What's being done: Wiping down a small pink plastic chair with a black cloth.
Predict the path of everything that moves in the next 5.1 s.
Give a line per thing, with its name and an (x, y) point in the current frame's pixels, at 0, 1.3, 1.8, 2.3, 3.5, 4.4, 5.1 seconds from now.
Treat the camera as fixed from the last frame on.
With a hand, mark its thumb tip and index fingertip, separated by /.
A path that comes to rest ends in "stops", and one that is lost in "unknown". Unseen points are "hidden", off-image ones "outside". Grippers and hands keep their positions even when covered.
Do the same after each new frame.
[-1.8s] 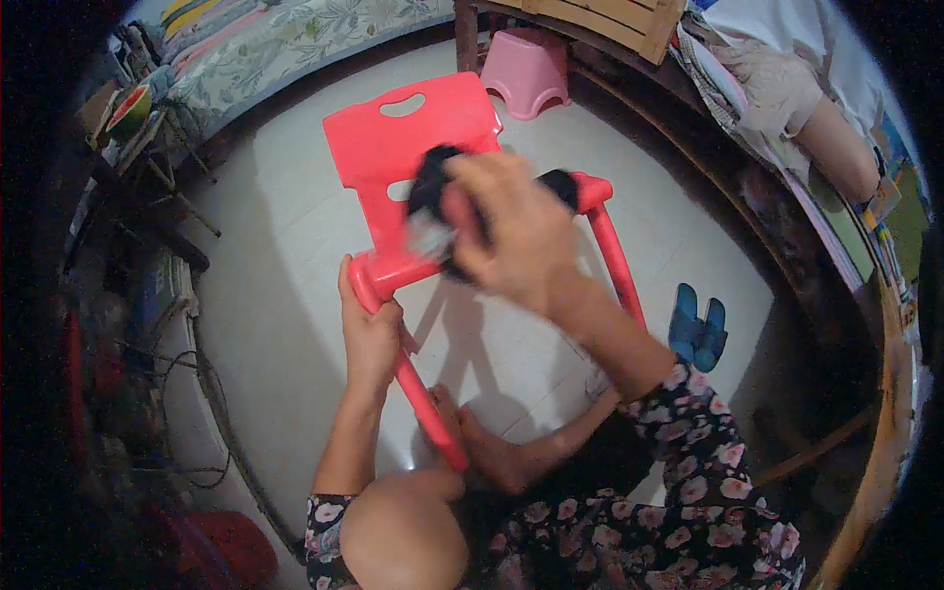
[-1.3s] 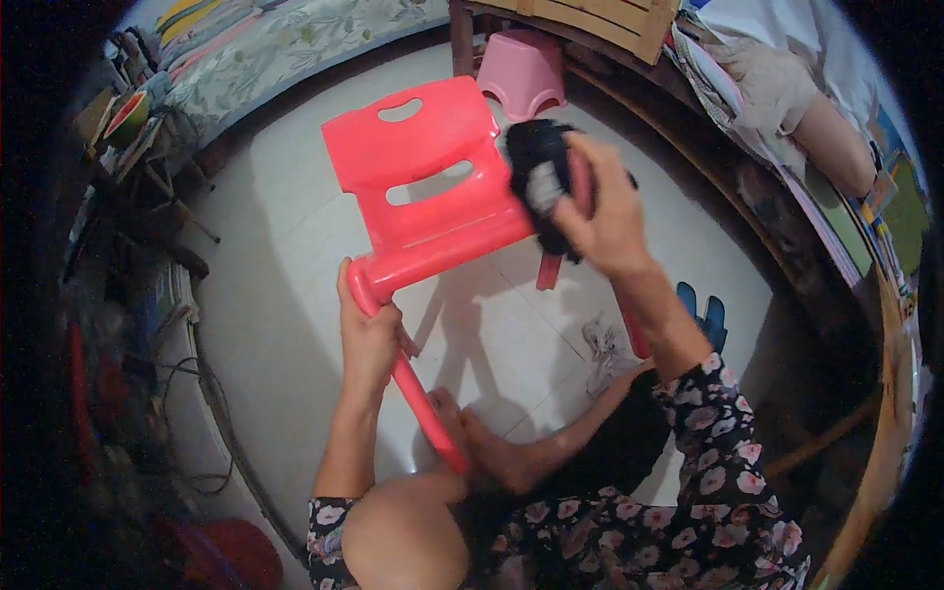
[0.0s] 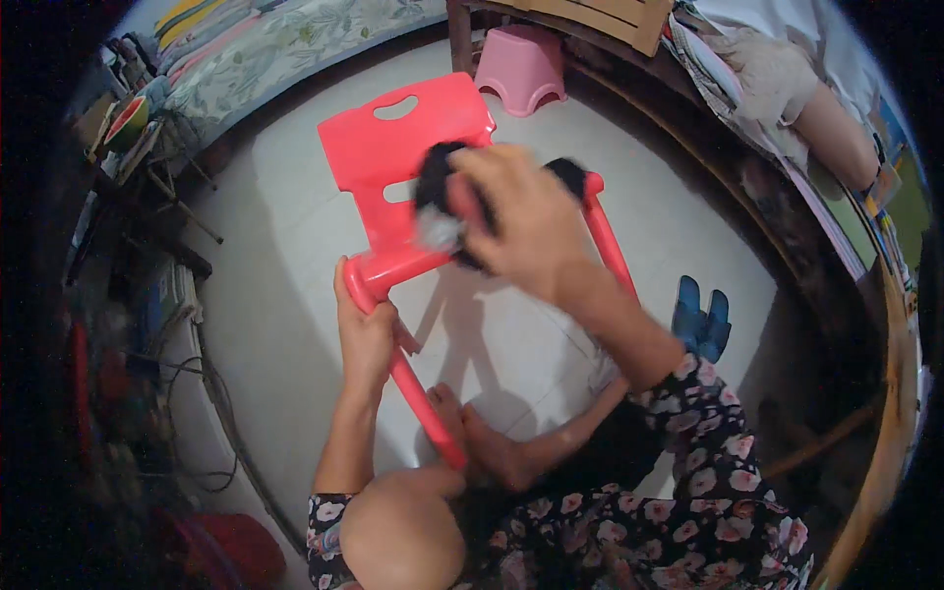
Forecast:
small pink plastic chair: (460, 232) (476, 221) (462, 241) (451, 209) (469, 187) (474, 185) (465, 181)
black cloth with pink trim: (454, 204) (369, 267) (558, 183) (420, 189) (335, 247) (434, 303) (536, 314)
left hand: (388, 305)/(357, 257) (396, 314)/(378, 279) (402, 309)/(356, 258) (421, 314)/(374, 259) (455, 343)/(433, 306) (456, 315)/(427, 277) (451, 308)/(428, 287)
right hand: (476, 216)/(461, 154) (378, 268)/(366, 215) (561, 181)/(555, 131) (420, 177)/(411, 124) (339, 235)/(320, 201) (461, 308)/(444, 242) (544, 303)/(540, 275)

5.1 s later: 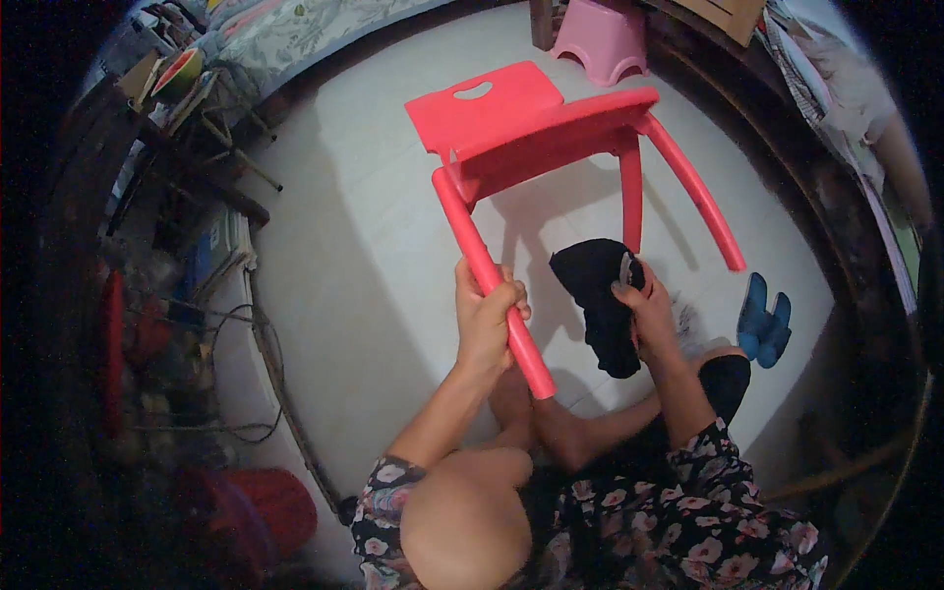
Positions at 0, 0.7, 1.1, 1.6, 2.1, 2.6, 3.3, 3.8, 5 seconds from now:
small pink plastic chair: (543, 152) (511, 202) (500, 196) (495, 201) (513, 187) (526, 170) (526, 185) (528, 193) (505, 205)
black cloth with pink trim: (602, 298) (597, 265) (536, 264) (567, 248) (472, 258) (492, 232) (478, 242) (589, 159) (552, 134)
left hand: (517, 284)/(494, 259) (535, 295)/(521, 299) (457, 304)/(464, 305) (464, 289)/(415, 270) (482, 322)/(429, 278) (471, 324)/(428, 271) (470, 315)/(428, 262) (418, 199)/(372, 168) (405, 157)/(439, 169)
right hand: (612, 289)/(610, 258) (610, 256)/(606, 220) (549, 258)/(538, 211) (576, 251)/(579, 203) (487, 302)/(465, 280) (491, 238)/(491, 218) (447, 273)/(442, 248) (601, 133)/(627, 112) (517, 152)/(533, 142)

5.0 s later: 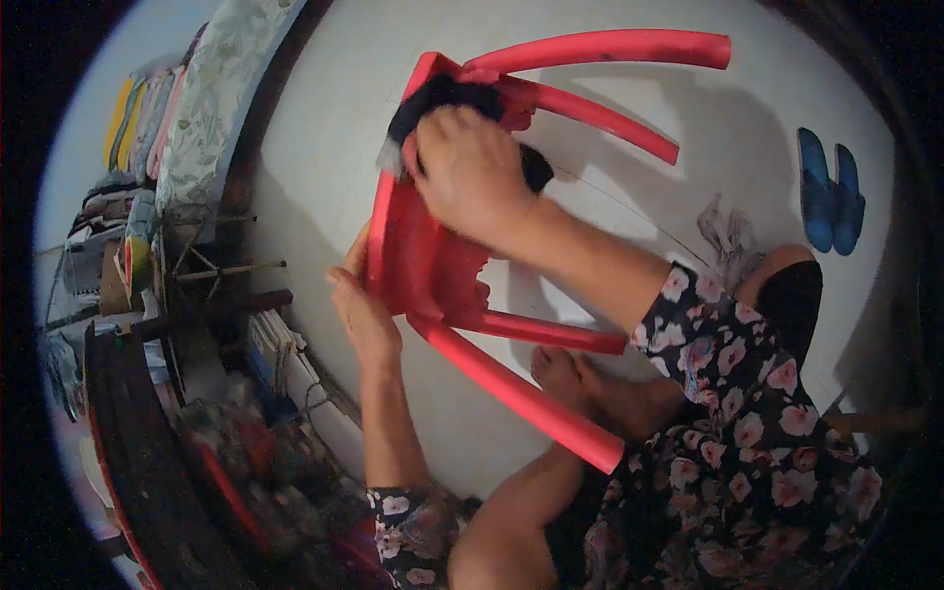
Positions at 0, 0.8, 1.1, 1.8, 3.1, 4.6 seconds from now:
small pink plastic chair: (440, 229) (452, 204) (451, 187) (449, 180) (451, 183) (444, 206)
black cloth with pink trim: (443, 118) (469, 96) (455, 188) (456, 203) (447, 216) (499, 179)
left hand: (321, 265)/(371, 223) (392, 254)/(371, 225) (386, 252)/(374, 226) (375, 253)/(370, 226) (385, 251)/(376, 228) (370, 246)/(385, 218)
right hand: (421, 161)/(428, 142) (453, 131)/(447, 105) (450, 241)/(449, 229) (487, 237)/(469, 221) (462, 258)/(426, 232) (450, 132)/(432, 86)

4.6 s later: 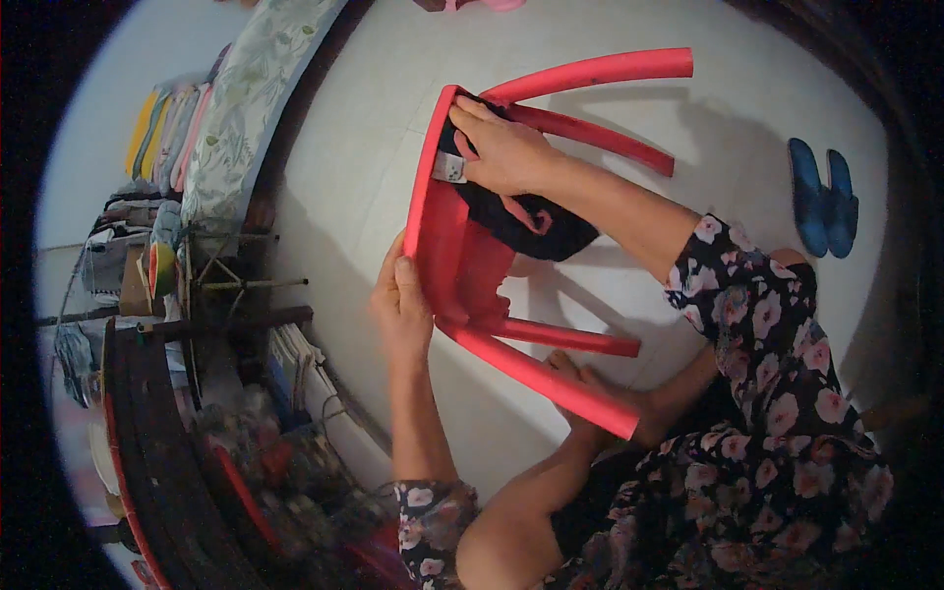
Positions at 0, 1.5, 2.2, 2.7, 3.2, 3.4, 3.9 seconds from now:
small pink plastic chair: (465, 221) (469, 203) (467, 210) (468, 211) (470, 205) stops
black cloth with pink trim: (513, 199) (467, 333) (451, 250) (485, 238) (501, 325) (493, 263) (489, 259)
left hand: (398, 256)/(410, 233) (348, 281)/(415, 232) (354, 266)/(405, 227) (350, 272)/(404, 232) (349, 267)/(413, 229) (355, 270)/(414, 227) (364, 252)/(425, 217)
right hand: (469, 156)/(452, 115) (418, 273)/(425, 272) (436, 201)/(462, 202) (459, 190)/(481, 181) (462, 314)/(468, 295) (507, 303)/(499, 303) (496, 291)/(457, 267)

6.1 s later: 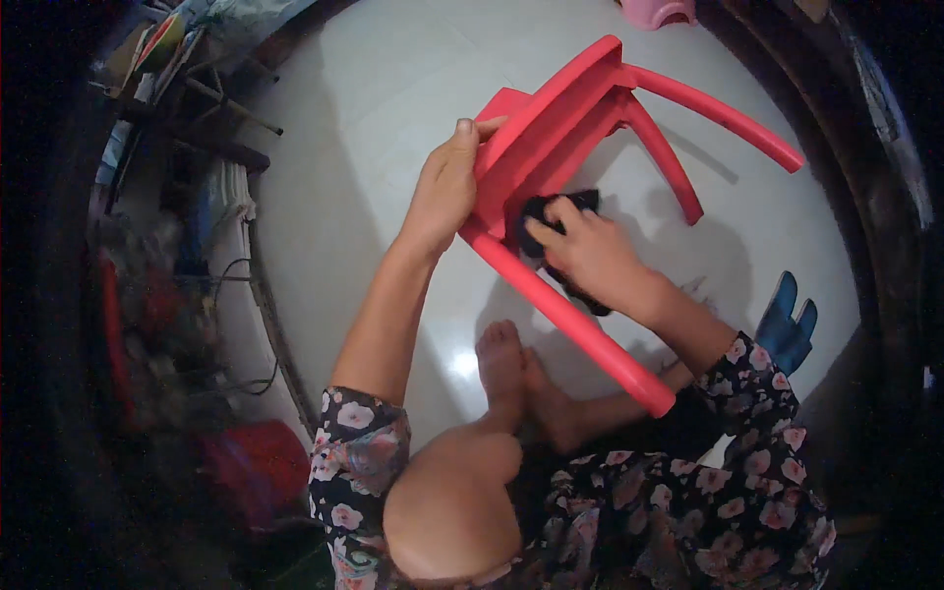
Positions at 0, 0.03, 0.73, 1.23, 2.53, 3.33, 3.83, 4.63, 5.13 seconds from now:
small pink plastic chair: (553, 147) (556, 149) (554, 148) (560, 141) (517, 158) (535, 154) (528, 154) (530, 147) (535, 148)
black cloth with pink trim: (558, 236) (571, 243) (527, 224) (541, 221) (421, 282) (440, 258) (426, 244) (453, 272) (454, 260)
left hand: (468, 111)/(510, 125) (469, 112)/(511, 126) (509, 262)/(488, 204) (515, 247)/(498, 206) (405, 279)/(394, 235) (478, 277)/(495, 231) (412, 264)/(416, 217) (445, 268)/(447, 217) (473, 297)/(488, 239)
right hand: (552, 253)/(531, 221) (564, 258)/(544, 227) (549, 253)/(489, 233) (548, 230)/(512, 209) (510, 119)/(491, 94) (500, 126)/(491, 120) (496, 131)/(494, 129) (483, 132)/(490, 130) (485, 132)/(493, 131)

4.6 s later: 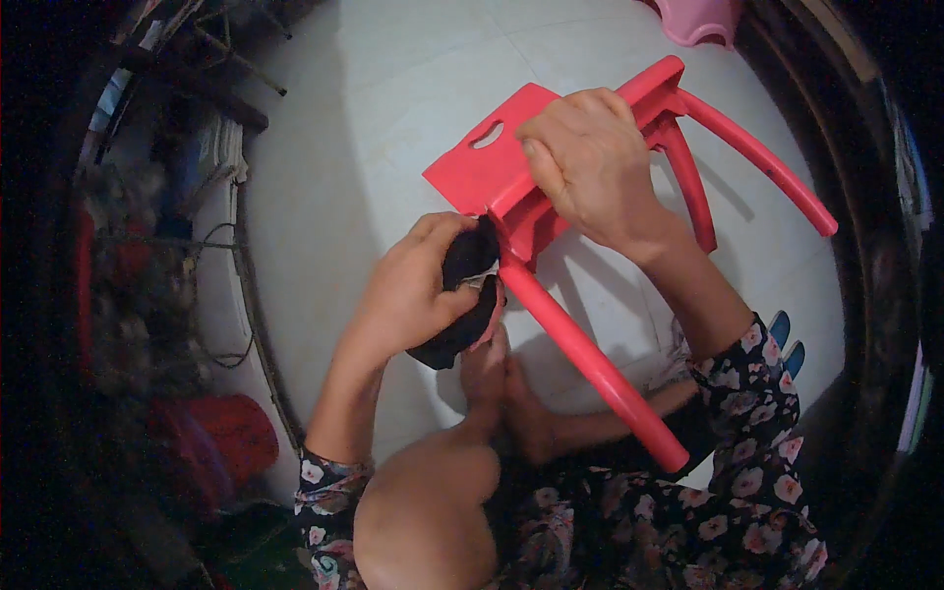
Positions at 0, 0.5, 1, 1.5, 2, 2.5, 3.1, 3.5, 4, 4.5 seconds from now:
small pink plastic chair: (578, 170) (583, 172) (587, 169) (586, 171) (587, 170) (583, 167) (592, 174) (593, 167) stops
black cloth with pink trim: (465, 288) (469, 277) (481, 267) (454, 272) (495, 293) (419, 310) (480, 273) (494, 293) (473, 296) (491, 293)
left hand: (455, 282)/(466, 226) (482, 319)/(512, 262) (475, 294)/(493, 231) (494, 293)/(515, 254) (524, 328)/(554, 276) (407, 326)/(410, 261) (467, 304)/(491, 253) (478, 321)/(518, 266) (466, 310)/(484, 263) (470, 315)/(501, 247)
right hand: (529, 142)/(536, 141) (532, 143)/(539, 143) (529, 142)/(534, 141) (525, 146)/(537, 144) (535, 144)/(541, 140) (542, 141)/(547, 139) (536, 155)/(547, 156) (534, 145)/(544, 147) stops

